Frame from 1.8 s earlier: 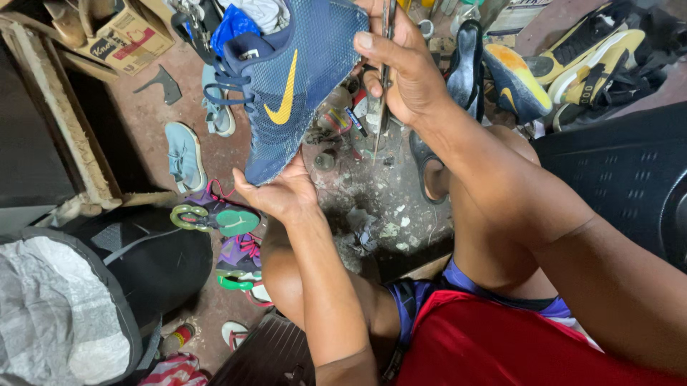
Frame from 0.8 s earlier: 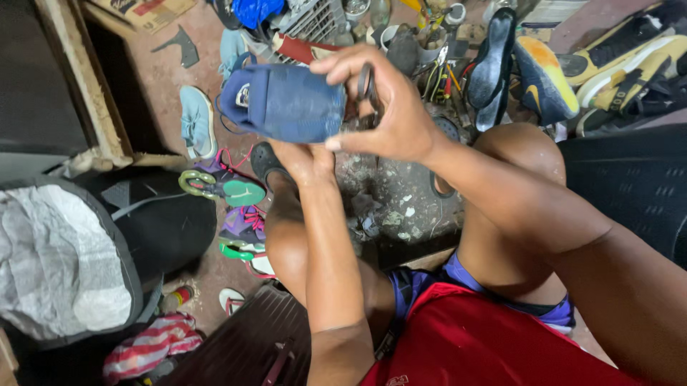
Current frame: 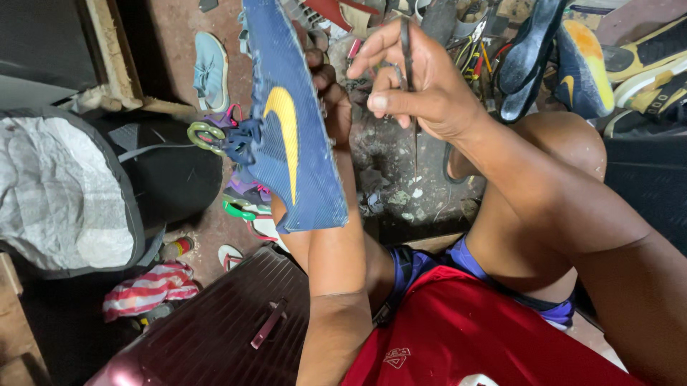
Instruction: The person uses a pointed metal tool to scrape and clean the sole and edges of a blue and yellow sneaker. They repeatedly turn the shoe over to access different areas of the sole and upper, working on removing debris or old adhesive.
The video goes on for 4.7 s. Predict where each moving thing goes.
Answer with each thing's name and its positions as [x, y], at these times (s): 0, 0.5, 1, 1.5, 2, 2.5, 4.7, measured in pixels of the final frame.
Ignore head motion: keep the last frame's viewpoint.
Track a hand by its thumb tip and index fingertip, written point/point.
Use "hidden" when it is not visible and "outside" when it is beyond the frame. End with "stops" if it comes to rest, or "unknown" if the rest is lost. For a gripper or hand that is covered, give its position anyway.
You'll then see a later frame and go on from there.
blue and yellow sneaker: [292, 123] [285, 129] [301, 134] [359, 107] [364, 95] [371, 104] [400, 61]
metal scissors: [409, 84] [404, 82] [422, 58] [440, 56] [429, 53] [420, 58] [434, 111]
left hand: [284, 75]/[301, 36] [275, 81]/[296, 29] [282, 92]/[303, 43] [319, 89]/[317, 49] [323, 88]/[330, 58] [310, 79]/[327, 77] [342, 82]/[339, 58]
right hand: [376, 103]/[371, 50] [362, 94]/[366, 42] [402, 22]/[412, 26] [406, 59]/[407, 10] [382, 81]/[398, 25] [376, 95]/[386, 35] [421, 30]/[410, 30]

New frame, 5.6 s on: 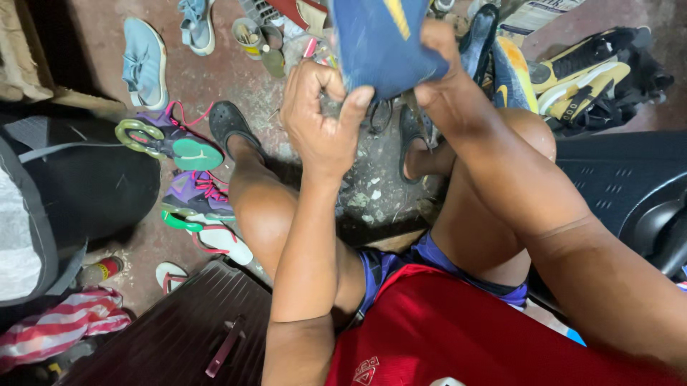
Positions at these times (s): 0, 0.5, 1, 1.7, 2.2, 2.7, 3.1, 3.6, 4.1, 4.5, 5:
blue and yellow sneaker: [384, 41] [387, 45] [414, 38] [358, 50] [426, 38] [369, 71] [356, 96] [315, 138] [277, 131] [317, 126] [319, 124]
metal scissors: [403, 113] hidden hidden [404, 147] hidden hidden hidden hidden [405, 99] [396, 95] [395, 111]
left hand: [362, 85]/[337, 98] [304, 75]/[316, 86] [411, 130]/[353, 51] [331, 127]/[278, 28] [323, 119]/[244, 33] [344, 143]/[258, 37] [167, 102]/[215, 20] [163, 112]/[213, 47] [147, 89]/[220, 51] [219, 73]/[275, 53] [232, 72]/[285, 56]
right hand: [402, 33]/[366, 33] [434, 58]/[358, 56] [426, 22]/[379, 22] [399, 77]/[359, 62] [403, 79]/[375, 90] [389, 81]/[349, 107] [392, 115]/[361, 140] [356, 144]/[347, 178] [397, 59]/[390, 76] [349, 114]/[363, 99] [337, 127]/[348, 115]

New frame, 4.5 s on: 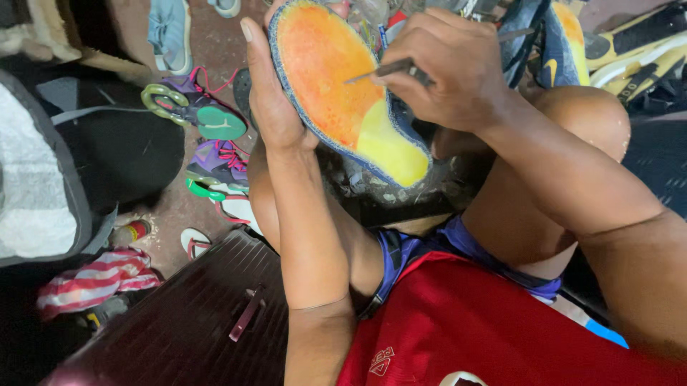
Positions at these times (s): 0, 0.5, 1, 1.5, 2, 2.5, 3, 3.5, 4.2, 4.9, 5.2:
blue and yellow sneaker: [343, 94] [345, 91] [347, 92] [350, 89] [359, 95] [360, 94] [359, 87] [362, 93] [349, 92] [356, 84] [353, 86]
metal scissors: [435, 60] [431, 79] [421, 68] [426, 62] [434, 62] [431, 69] [427, 62] [429, 64] [446, 98] [447, 74] [451, 68]
left hand: [241, 31]/[302, 9] [254, 30]/[312, 13] [252, 32]/[303, 13] [256, 36]/[304, 12] [267, 35]/[325, 26] [264, 35]/[319, 19] [262, 32]/[315, 14] [263, 34]/[318, 14] [249, 39]/[304, 16] [248, 36]/[303, 14] [247, 39]/[296, 9]
right hand: [379, 81]/[396, 63] [365, 96]/[378, 82] [371, 89]/[379, 79] [374, 85]/[382, 76] [385, 84]/[398, 72] [374, 92]/[393, 81] [374, 92]/[391, 77] [366, 89]/[397, 75] [387, 106]/[405, 93] [381, 96]/[404, 82] [384, 92]/[410, 75]

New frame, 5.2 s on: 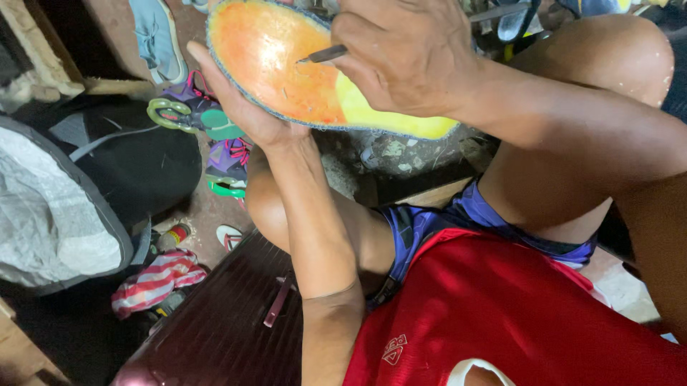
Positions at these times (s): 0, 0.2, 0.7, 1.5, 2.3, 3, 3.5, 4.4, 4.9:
blue and yellow sneaker: [318, 73] [320, 74] [309, 74] [315, 90] [327, 97] [323, 92] [328, 90] [334, 89] [340, 87]
metal scissors: [406, 36] [408, 47] [401, 65] [401, 59] [384, 70] [365, 60] [376, 58] [354, 52] [343, 44]
left hand: [191, 55]/[232, 6] [191, 56]/[228, 5] [193, 57]/[235, 9] [200, 60]/[235, 6] [210, 52]/[258, 10] [203, 44]/[255, 9] [200, 43]/[251, 21] [223, 40]/[275, 15] [220, 38]/[266, 20]
right hand: [338, 82]/[360, 58] [341, 78]/[360, 61] [342, 88]/[359, 70] [334, 85]/[354, 69] [340, 94]/[354, 75] [346, 81]/[353, 70] [352, 84]/[360, 67] [342, 74]/[353, 61] [333, 77]/[339, 65]

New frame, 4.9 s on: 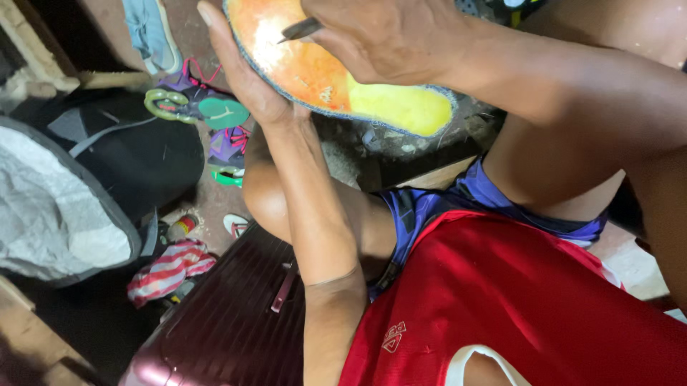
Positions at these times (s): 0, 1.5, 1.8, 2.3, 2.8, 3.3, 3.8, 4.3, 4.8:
blue and yellow sneaker: [331, 66] [309, 61] [311, 66] [307, 59] [319, 60] [322, 61] [318, 63] [310, 59] [309, 63]
metal scissors: [327, 19] [358, 51] [363, 58] [360, 50] [342, 32] [342, 38] [361, 50] [363, 60] [370, 41]
left hand: [200, 22]/outside [173, 19]/outside [190, 19]/outside [181, 13]/[217, 7] [183, 13]/outside [178, 11]/outside [184, 13]/outside [179, 12]/outside [155, 25]/outside
right hand: [319, 57]/[325, 42] [350, 66]/[351, 46] [355, 74]/[365, 53] [353, 70]/[354, 45] [343, 55]/[339, 32] [351, 65]/[355, 50] [354, 66]/[361, 46] [357, 70]/[370, 55] [396, 19]/outside

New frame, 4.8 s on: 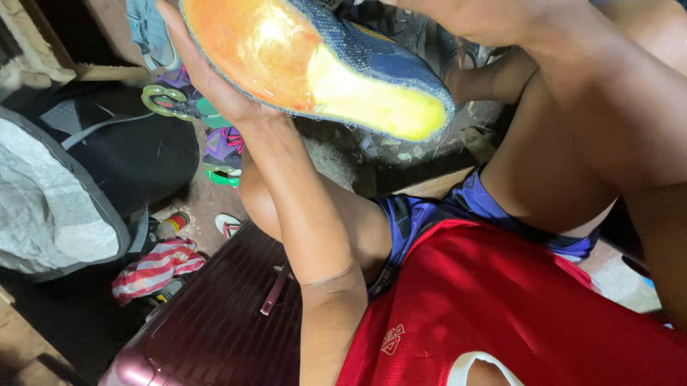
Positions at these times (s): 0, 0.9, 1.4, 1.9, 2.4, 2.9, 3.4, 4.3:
blue and yellow sneaker: [317, 66] [310, 34] [300, 20] [230, 64] [233, 50] outside outside outside
metal scissors: [379, 47] [399, 4] outside outside [412, 36] [414, 3] outside outside
left hand: [167, 20]/outside [185, 40]/outside [214, 58]/outside [109, 125]/[85, 70] [77, 138]/[40, 62] [268, 26]/outside [337, 33]/[351, 14] [170, 21]/[206, 27]
right hand: [405, 27]/[420, 6] [354, 7]/outside [297, 4]/outside outside outside outside outside outside

